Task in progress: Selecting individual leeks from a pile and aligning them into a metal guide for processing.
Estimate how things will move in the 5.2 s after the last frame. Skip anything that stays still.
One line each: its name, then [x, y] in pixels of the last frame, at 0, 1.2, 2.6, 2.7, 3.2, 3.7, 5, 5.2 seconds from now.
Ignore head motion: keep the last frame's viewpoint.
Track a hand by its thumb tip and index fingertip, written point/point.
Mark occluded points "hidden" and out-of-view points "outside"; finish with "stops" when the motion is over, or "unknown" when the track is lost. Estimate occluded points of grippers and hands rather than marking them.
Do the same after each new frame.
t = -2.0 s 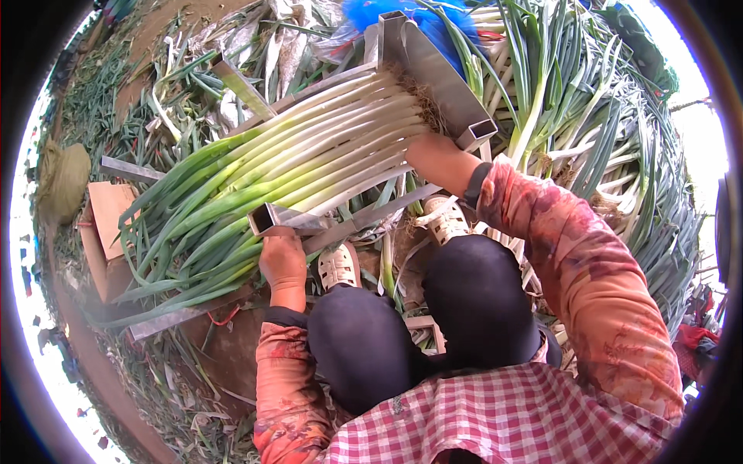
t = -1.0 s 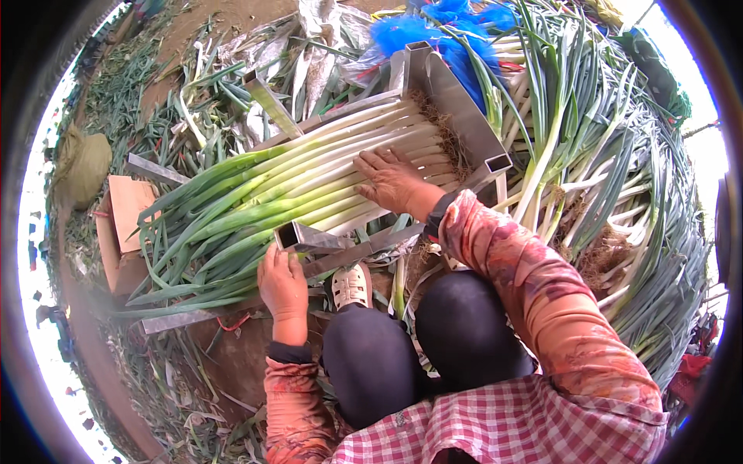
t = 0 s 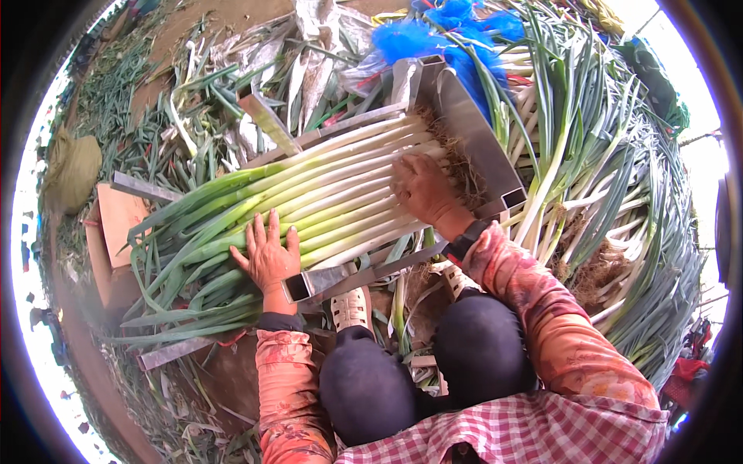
long leek with thick white stalk: [555, 162] [555, 162] [555, 162] [555, 162] [585, 187] [604, 223] [297, 238] [317, 226]
left hand: [290, 230]/[271, 211] [283, 215]/[266, 196] [284, 358]/[254, 333] [278, 356]/[250, 332] [355, 356]/[315, 290] [613, 157]/[603, 173] [260, 260]/[248, 235] [263, 254]/[252, 228]
right hand: [398, 186]/[399, 162] [407, 185]/[403, 160] [514, 247]/[520, 244] [512, 239]/[518, 241] [567, 245]/[556, 238] [597, 350]/[575, 330] [416, 205]/[405, 188] [420, 202]/[418, 182]

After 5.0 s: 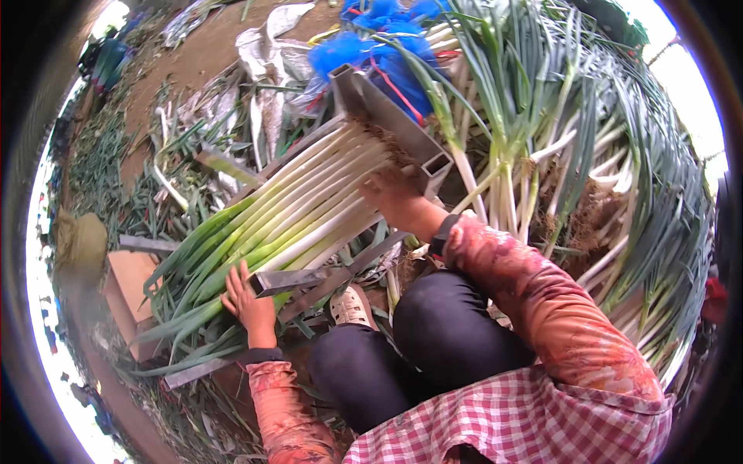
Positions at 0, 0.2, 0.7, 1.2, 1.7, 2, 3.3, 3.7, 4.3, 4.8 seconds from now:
long leek with thick white stalk: [284, 258] [300, 242] [278, 254] stops
thin yellowish leek: [496, 169] [496, 169] [496, 169] [521, 130] [297, 203] [201, 208] hidden hidden hidden hidden
large leek with curved root end: hidden hidden [528, 139] [528, 139] [528, 139] hidden [516, 147] [509, 162] [566, 84] [213, 293]
left hand: [257, 283]/[241, 264] [258, 278]/[244, 258] [258, 333]/[235, 315] [261, 322]/[220, 298] [179, 260]/[154, 224] [125, 286]/[114, 267] [243, 274]/[229, 256] [245, 316]/[224, 300] [287, 267]/[251, 207] [92, 311]/[85, 283]
right hand: [376, 200]/[363, 188] [376, 196]/[370, 179] [480, 194]/[485, 197] [513, 116]/[509, 119] [263, 244]/[250, 223] [281, 166]/[251, 167] [491, 202]/[491, 199] [502, 203]/[506, 199] [537, 176]/[548, 139] [376, 208]/[345, 175]

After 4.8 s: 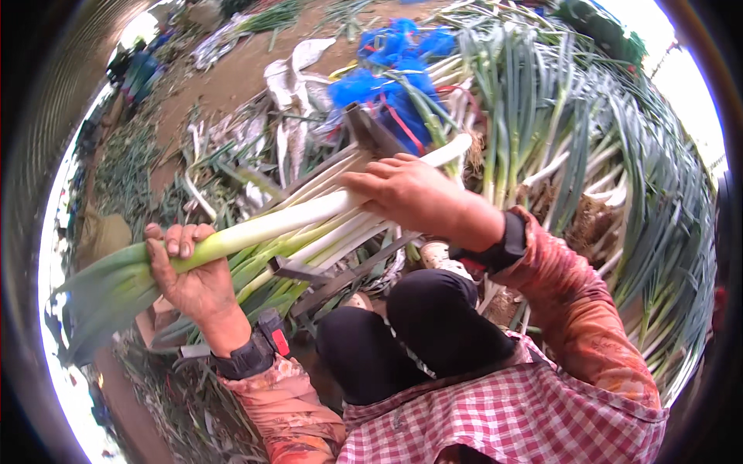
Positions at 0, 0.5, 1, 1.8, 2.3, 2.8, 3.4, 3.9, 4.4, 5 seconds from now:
large leek with curved root end: [255, 230] [219, 210] [266, 213] [278, 209] stops
thick leek with pale green neck: [441, 139] [441, 139] [441, 139] [441, 139] [452, 170] [445, 72] [276, 227] [286, 214] stops
thin leek with bent leaf: hidden hidden hidden [508, 191] [508, 191] [508, 191] [508, 191] [508, 191] [508, 191] [521, 226]
left hand: [154, 248]/[154, 228] [153, 245]/[161, 239] [252, 238]/[238, 221] [241, 246]/[229, 222] [264, 295]/[247, 271] [272, 304]/[253, 276] [246, 265]/[229, 242] [270, 235]/[261, 216] [254, 245]/[243, 224] [277, 321]/[257, 304]
right hand: [366, 207]/[344, 182] [301, 170]/[290, 169] [328, 179]/[318, 176] [356, 243]/[349, 238] [461, 213]/[468, 207] [445, 111]/[442, 94] [302, 219]/[290, 214] [314, 199]/[303, 189] [391, 249]/[383, 252] [513, 235]/[521, 239]

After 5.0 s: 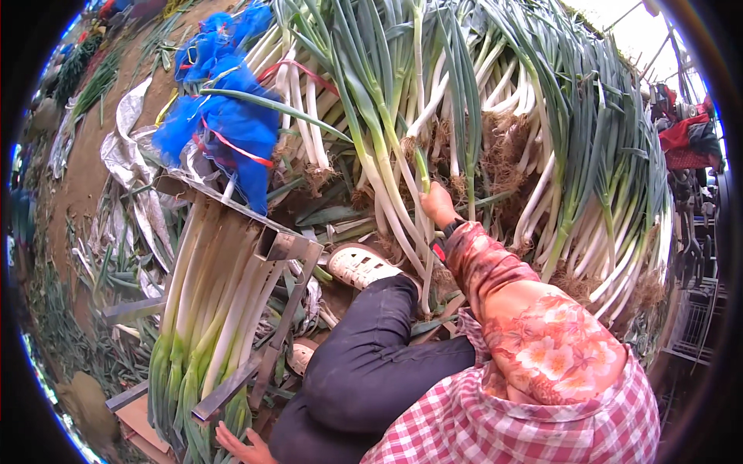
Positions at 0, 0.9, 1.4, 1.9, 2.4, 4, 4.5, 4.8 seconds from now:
thin leek with bent leaf: [424, 180] [298, 379] [156, 461] [121, 376] [183, 353] [191, 327] [190, 327] [192, 319]
left hand: [247, 428]/[221, 424] [316, 430]/[312, 422] [149, 461]/[118, 434] [140, 433]/[125, 412] [189, 379]/[180, 370] [191, 325]/[178, 320] [193, 327]/[182, 323] [196, 323]/[186, 320]
right hand: [419, 193]/[430, 192] [332, 341]/[308, 333] [203, 372]/[179, 354] [144, 278]/[138, 271] [216, 239]/[215, 238] [220, 254]/[220, 255] [220, 261]/[220, 263] [220, 264]/[223, 262]

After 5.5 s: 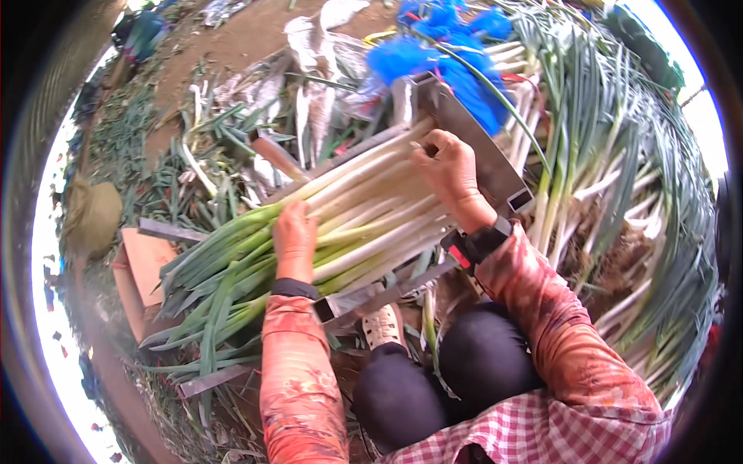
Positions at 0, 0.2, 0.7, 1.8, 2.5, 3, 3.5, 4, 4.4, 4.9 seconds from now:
straight leek with fanned leaves: hidden hidden [561, 205] [586, 158] [276, 243] [306, 231] stops
thick leek with broad leaves: hidden hidden [561, 198] [561, 198] [561, 198] [561, 198] [561, 198] [570, 191] [639, 179] [261, 235]
left hand: [314, 220]/[307, 209] [306, 220]/[298, 207] [265, 244]/[256, 215] [551, 218]/[634, 174] [230, 280]/[214, 273] [281, 254]/[275, 234] [256, 285]/[238, 261] [285, 340]/[256, 314] [374, 295]/[389, 238] [192, 253]/[189, 208]
right hand: [416, 152]/[426, 150] [468, 237]/[471, 234] [539, 254]/[548, 249] [591, 280]/[609, 246] [358, 203]/[342, 198] [391, 183]/[386, 178] [528, 243]/[526, 232] [546, 231]/[547, 228] [613, 227]/[616, 206] [347, 229]/[320, 194]

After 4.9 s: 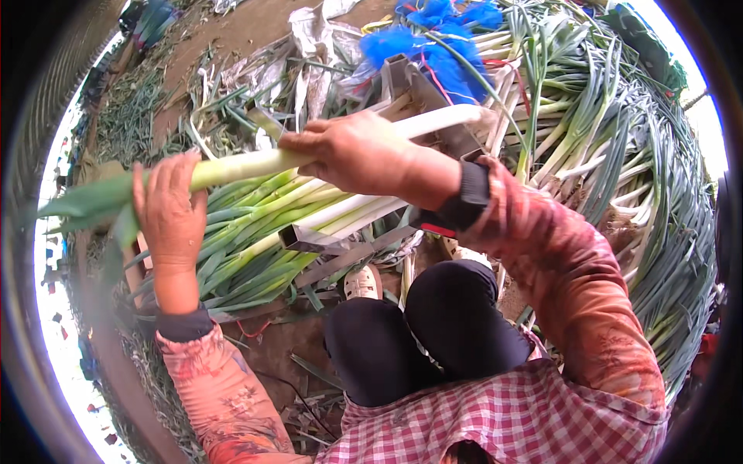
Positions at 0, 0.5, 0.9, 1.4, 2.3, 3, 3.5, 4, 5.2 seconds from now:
thick leek with broad leaves: [244, 167] [293, 206] [290, 198] [288, 198] [295, 199] [295, 199] [295, 199] [295, 199] hidden
long leek with straight white stalk: hidden hidden hidden hidden [562, 145] [569, 148] [613, 130] [584, 79] [276, 202]
left hand: [193, 189]/[195, 152] [279, 229]/[267, 212] [279, 215]/[258, 189] [286, 215]/[262, 190] [276, 307]/[259, 287] [302, 308]/[284, 289] [300, 320]/[274, 294] [264, 303]/[236, 269] [204, 230]/[194, 219]
right hand: [310, 171]/[290, 144] [358, 188]/[351, 175] [381, 162]/[375, 146] [382, 155]/[377, 136] [526, 181]/[534, 183] [549, 168]/[551, 162] [595, 155]/[606, 141] unknown

